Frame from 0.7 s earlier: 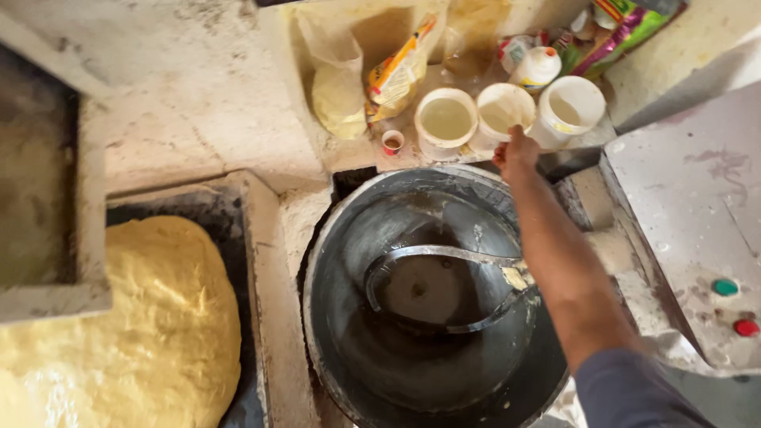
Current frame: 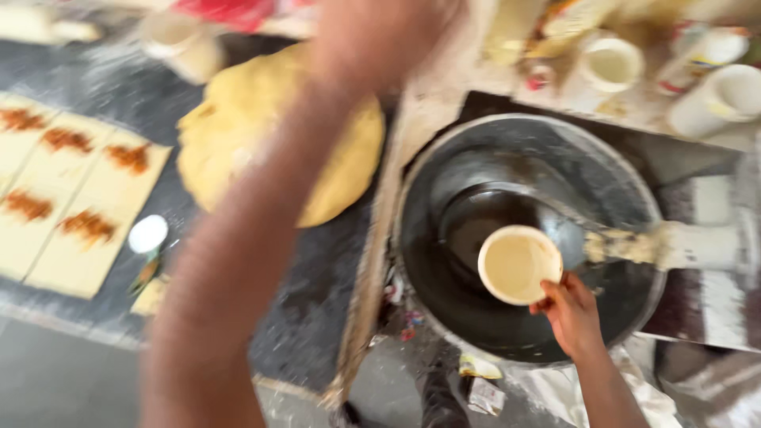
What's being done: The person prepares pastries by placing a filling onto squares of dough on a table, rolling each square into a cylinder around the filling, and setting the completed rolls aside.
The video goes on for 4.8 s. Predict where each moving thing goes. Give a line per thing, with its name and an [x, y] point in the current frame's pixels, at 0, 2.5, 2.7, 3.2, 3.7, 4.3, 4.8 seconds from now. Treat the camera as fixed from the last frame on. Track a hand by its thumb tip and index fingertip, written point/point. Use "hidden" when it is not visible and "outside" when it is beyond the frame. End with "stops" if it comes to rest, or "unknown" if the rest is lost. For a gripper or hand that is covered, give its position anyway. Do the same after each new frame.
white plastic tub with yellow liquid: [520, 265] [257, 206] stops
right hand: [549, 280]/[545, 277] [300, 211]/[302, 211] [302, 204]/[304, 203] [302, 212]/[303, 206] [260, 203]/[259, 201] [89, 202]/[113, 179] [24, 208]/[79, 189]

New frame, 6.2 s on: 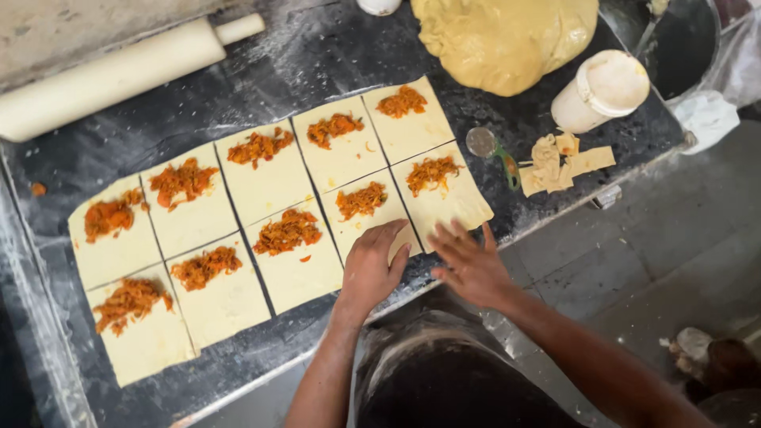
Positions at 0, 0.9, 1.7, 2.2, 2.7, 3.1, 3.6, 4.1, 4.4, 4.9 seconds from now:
dough piece with orange filling: [441, 196] [444, 202] [441, 208] [446, 204] [448, 212] [442, 206] [455, 208] [447, 207] [447, 214] [454, 219]
left hand: [407, 247]/[403, 222] [416, 181]/[408, 166] [406, 182]/[408, 162] [426, 167]/[430, 155] [440, 204]/[444, 190] [450, 218]/[444, 197] [420, 199]/[420, 185] [406, 197]/[418, 174] [440, 207]/[432, 180] [450, 208]/[446, 182]
right hand: [433, 273]/[430, 239] [431, 196]/[424, 169] [450, 163]/[455, 152] [441, 172]/[436, 163] [459, 196]/[452, 190] [459, 214]/[453, 199] [440, 236]/[439, 202] [431, 240]/[424, 209] [460, 211]/[453, 193] [462, 203]/[452, 188]

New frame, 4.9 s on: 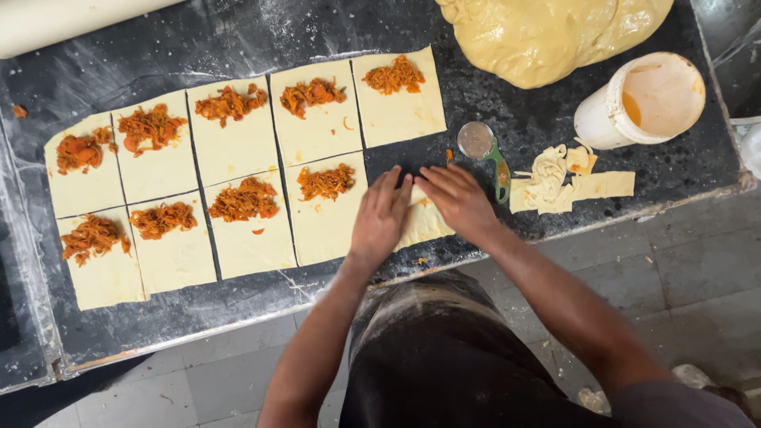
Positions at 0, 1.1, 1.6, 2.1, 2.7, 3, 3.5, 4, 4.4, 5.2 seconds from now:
dough piece with orange filling: [422, 210] [422, 211] [421, 211] [418, 205] [422, 191] [421, 196] [423, 195] [425, 201] [428, 215] [435, 165]
left hand: [409, 203]/[408, 175] [402, 208]/[406, 183] [401, 207]/[407, 184] [402, 211]/[404, 183] [408, 198]/[408, 170] [407, 208]/[409, 183] [407, 208]/[410, 182] [413, 217]/[414, 187] [407, 229]/[418, 202] [415, 179]/[407, 166]
right hand: [428, 199]/[418, 180] [421, 209]/[416, 187] [428, 205]/[417, 193] [424, 210]/[419, 186] [422, 196]/[420, 176] [427, 205]/[422, 184] [431, 203]/[423, 187] [433, 215]/[427, 190] [436, 230]/[429, 204] [449, 169]/[454, 147]

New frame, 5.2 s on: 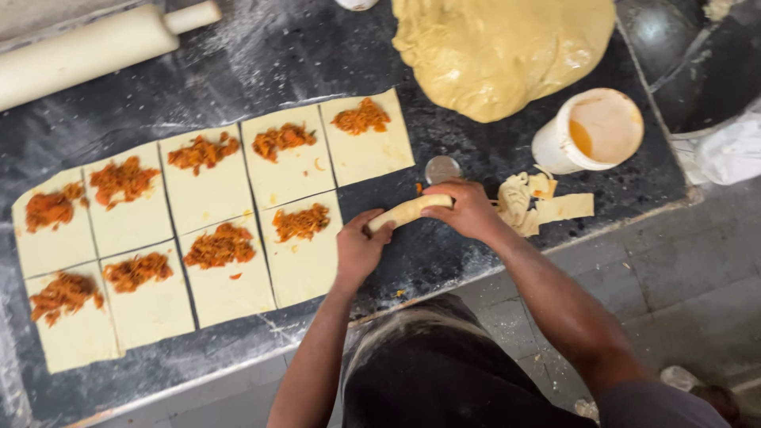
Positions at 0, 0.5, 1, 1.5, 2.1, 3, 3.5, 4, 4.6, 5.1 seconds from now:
dough piece with orange filling: [409, 210] [472, 165] [484, 158] stops
dough piece with orange filling: [366, 137] [366, 137] [366, 137] [366, 137] [366, 137] [378, 144] [380, 159] [406, 247] [400, 260] [404, 258]
left hand: [391, 224]/[383, 212] [445, 161]/[442, 150] [408, 197]/[403, 176] [328, 294]/[324, 280] [324, 317]/[320, 304] [346, 314]/[343, 299] [375, 303]/[371, 288] [374, 321]/[369, 304] [377, 331]/[371, 297] [396, 318]/[391, 287]
right hand: [423, 213]/[427, 192] [488, 183]/[497, 161] [589, 131]/[588, 127] [585, 130]/[576, 117] [362, 204]/[365, 166] [377, 193]/[369, 189] [395, 209]/[383, 203] [393, 317]/[389, 274] [404, 302]/[404, 267] [430, 294]/[438, 261]

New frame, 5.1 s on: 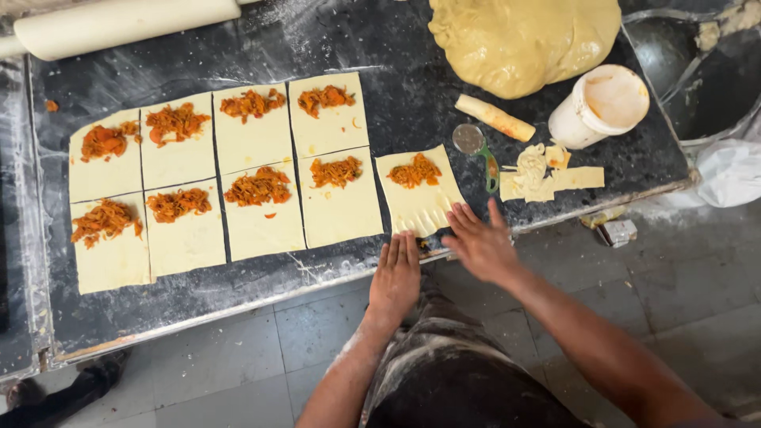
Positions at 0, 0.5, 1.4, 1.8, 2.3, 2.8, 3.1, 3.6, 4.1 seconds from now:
dough piece with orange filling: [420, 191] [427, 176] [426, 173] [426, 171] [425, 170] [425, 183] [423, 183] [431, 188] [430, 191]
left hand: [410, 260]/[405, 229] [406, 264]/[406, 226] [390, 155]/[396, 137] [393, 160]/[388, 155] [409, 169]/[402, 153] [416, 204]/[419, 189] [421, 214]/[416, 193] [395, 201]/[384, 183] [402, 192]/[402, 171]
right hand: [444, 230]/[450, 205] [423, 245]/[421, 213] [416, 191]/[409, 163] [423, 182]/[419, 160] [419, 159]/[415, 149] [434, 196]/[429, 190] [430, 209]/[425, 191] [409, 223]/[405, 195] [422, 216]/[419, 194]

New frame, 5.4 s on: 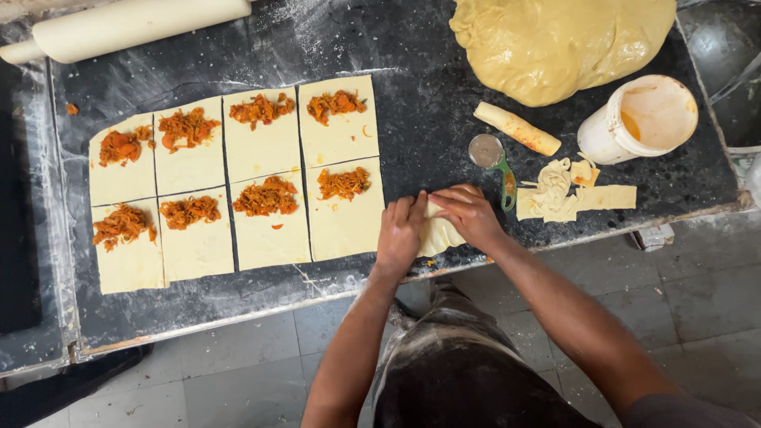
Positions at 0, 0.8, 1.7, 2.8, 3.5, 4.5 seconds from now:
dough piece with orange filling: [435, 224] [436, 231] [437, 232] [448, 262] [445, 232] [432, 96]
left hand: [423, 219]/[421, 193] [424, 230]/[425, 205] [427, 235]/[426, 210] [436, 270]/[441, 245] [430, 236]/[429, 221] [407, 127]/[398, 105]
right hand: [438, 217]/[432, 197] [438, 231]/[431, 210] [439, 233]/[434, 212] [451, 266]/[443, 251] [462, 231]/[454, 220] [458, 91]/[462, 60]

